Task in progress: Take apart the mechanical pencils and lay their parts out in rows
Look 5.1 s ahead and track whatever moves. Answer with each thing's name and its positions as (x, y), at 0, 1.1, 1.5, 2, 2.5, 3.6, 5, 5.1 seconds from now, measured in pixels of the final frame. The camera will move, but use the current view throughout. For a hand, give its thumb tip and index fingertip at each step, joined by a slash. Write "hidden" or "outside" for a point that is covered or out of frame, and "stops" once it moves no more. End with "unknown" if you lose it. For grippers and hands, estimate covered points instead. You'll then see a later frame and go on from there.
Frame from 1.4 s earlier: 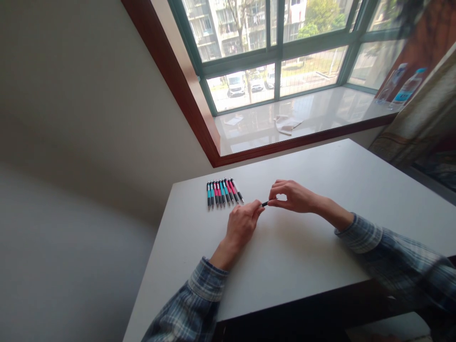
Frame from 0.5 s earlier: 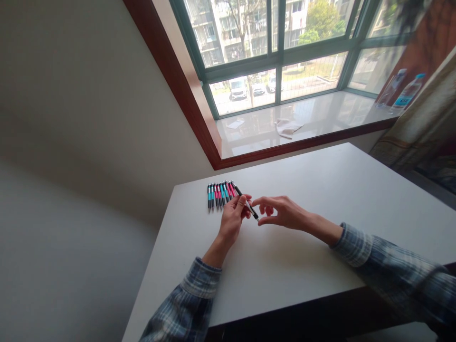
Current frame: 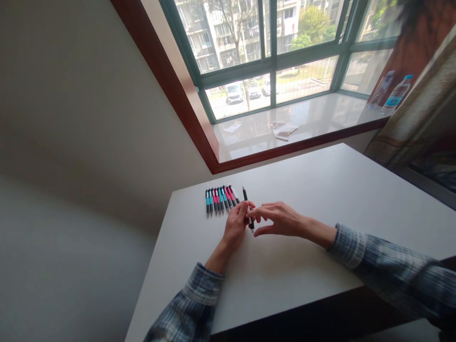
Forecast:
white and black mechanical pencil: (249, 210) (255, 203) (251, 191) (231, 195) (222, 185) hidden hidden hidden
bunch of pink and teal mechanical pencils: (221, 199) (221, 199) (221, 199) (221, 199) (213, 195) (214, 193) (218, 185) (241, 171)
left hand: (248, 202)/(255, 210) (235, 204)/(249, 204) (195, 200)/(202, 195) (194, 193)/(189, 186) (199, 185)/(192, 178) (201, 184)/(200, 178) (183, 192)/(186, 189) (190, 192)/(194, 189)
right hand: (255, 233)/(249, 219) (269, 200)/(268, 201) (263, 196)/(264, 199) (238, 199)/(239, 202) (224, 192)/(227, 191) (214, 187)/(217, 177) (223, 189)/(222, 186) (247, 178)/(248, 175)

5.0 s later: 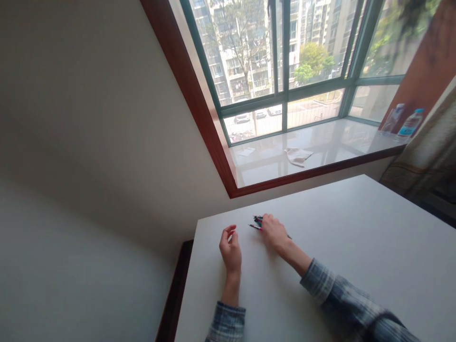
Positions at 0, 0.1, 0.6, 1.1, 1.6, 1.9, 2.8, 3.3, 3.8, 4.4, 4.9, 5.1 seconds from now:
bunch of pink and teal mechanical pencils: (265, 225) (287, 212) (321, 209) (333, 221) stops
pink mechanical pencil barrel: hidden hidden hidden hidden (309, 216) (296, 227) (278, 237) (278, 243) (275, 241) (276, 247) (279, 250) (279, 250)
small silver pencil tip: hidden hidden hidden hidden (311, 237) (279, 237) (261, 226) (262, 231) (257, 237) (259, 239) (259, 242) hidden
black pencil grip section: hidden hidden hidden hidden (310, 229) (286, 233) (266, 229) (268, 235) (264, 238) (264, 242) (268, 244) (268, 248)
left hand: (234, 232)/(235, 228) (241, 233)/(242, 229) (273, 241)/(276, 236) (276, 240)/(280, 235) (279, 242)/(279, 237) (283, 246)/(279, 234) (261, 227)/(265, 223) (262, 231)/(263, 229) (258, 237)/(258, 236) (261, 238)/(260, 240) (262, 239)/(260, 242) (258, 237)/(257, 239)
right hand: (266, 227)/(264, 223) (289, 216)/(288, 212) (316, 210)/(325, 197) (327, 203)/(327, 203) (308, 212)/(305, 203) (299, 227)/(302, 226) (282, 238)/(274, 246) (281, 246)/(277, 250) (279, 245)/(275, 248) (277, 252)/(276, 249) (278, 256)/(282, 253) (278, 255)/(283, 253)

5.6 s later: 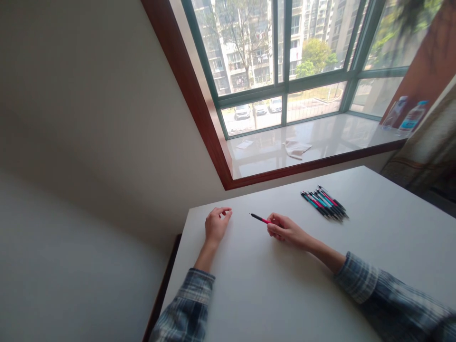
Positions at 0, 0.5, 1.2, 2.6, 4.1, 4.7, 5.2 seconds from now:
pink mechanical pencil barrel: (268, 222) (269, 221) (266, 231) (263, 237) stops
black pencil grip section: (256, 217) (258, 214) (255, 223) (257, 230) (255, 229) (256, 227) (256, 223)
left hand: (231, 213)/(232, 212) (234, 215)/(236, 214) (250, 220)/(255, 214) (253, 222)/(259, 231) (254, 224)/(253, 225) (255, 225)/(254, 224) (256, 224)/(258, 219)
right hand: (267, 225)/(271, 229) (269, 222)/(271, 226) (266, 226)/(261, 240) (261, 239)/(263, 247) (262, 237)/(261, 244) (262, 238)/(263, 244) (263, 237)/(262, 240)

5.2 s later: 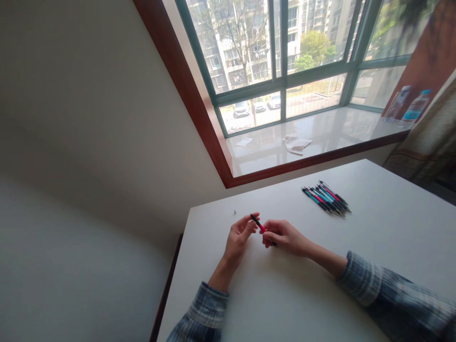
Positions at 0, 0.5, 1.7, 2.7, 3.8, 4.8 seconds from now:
black pencil grip section: (256, 220) (254, 223) (243, 214) (240, 220) (239, 218) hidden
left hand: (256, 221)/(258, 216) (259, 224)/(256, 225) (243, 215)/(245, 214) (242, 222)/(240, 213) (240, 223)/(244, 220) (246, 218)/(247, 215)

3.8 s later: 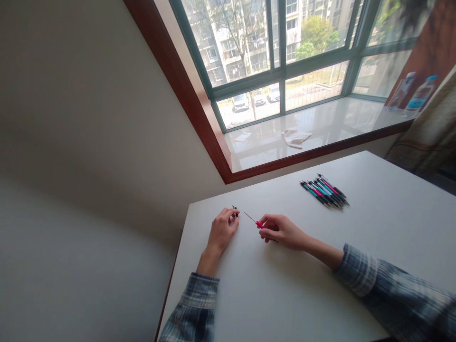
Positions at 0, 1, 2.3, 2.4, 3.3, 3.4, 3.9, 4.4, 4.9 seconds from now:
thin white inner pencil tube: (252, 219) (252, 218) (250, 220) (250, 219) (250, 218) (250, 219) (251, 216) (247, 216) (230, 225)
left hand: (237, 218)/(241, 215) (241, 213)/(243, 211) (232, 215)/(230, 221) (232, 214)/(231, 221) (229, 216)/(235, 212) (229, 214)/(234, 211) (251, 217)/(252, 219) (238, 210)/(240, 212) (229, 213)/(226, 207)

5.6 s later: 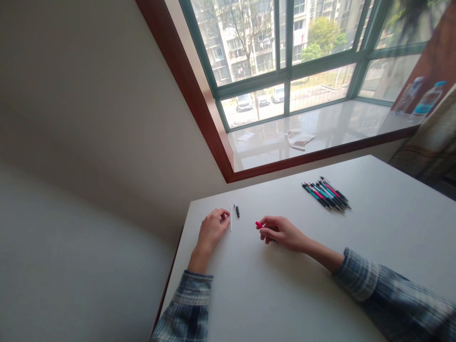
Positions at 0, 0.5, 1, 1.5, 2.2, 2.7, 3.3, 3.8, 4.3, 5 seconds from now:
pink mechanical pencil barrel: (261, 226) (260, 226) (260, 227) (260, 223) (267, 215) (268, 212) (256, 223) (254, 224) (250, 223) (243, 222)
left hand: (227, 219)/(230, 218) (232, 216)/(234, 214) (235, 213)/(236, 212) (254, 220)/(254, 219) (263, 224)/(261, 223) (240, 212)/(237, 208) (235, 216)/(234, 214) (236, 217)/(238, 218) (236, 218)/(237, 219) (235, 218)/(236, 215)
right hand: (259, 230)/(259, 232) (259, 230)/(260, 233) (259, 230)/(258, 233) (261, 225)/(257, 225) (275, 208)/(272, 204) (278, 206)/(275, 202) (262, 232)/(256, 226) (262, 234)/(255, 233) (255, 236)/(248, 236) (250, 234)/(244, 233)

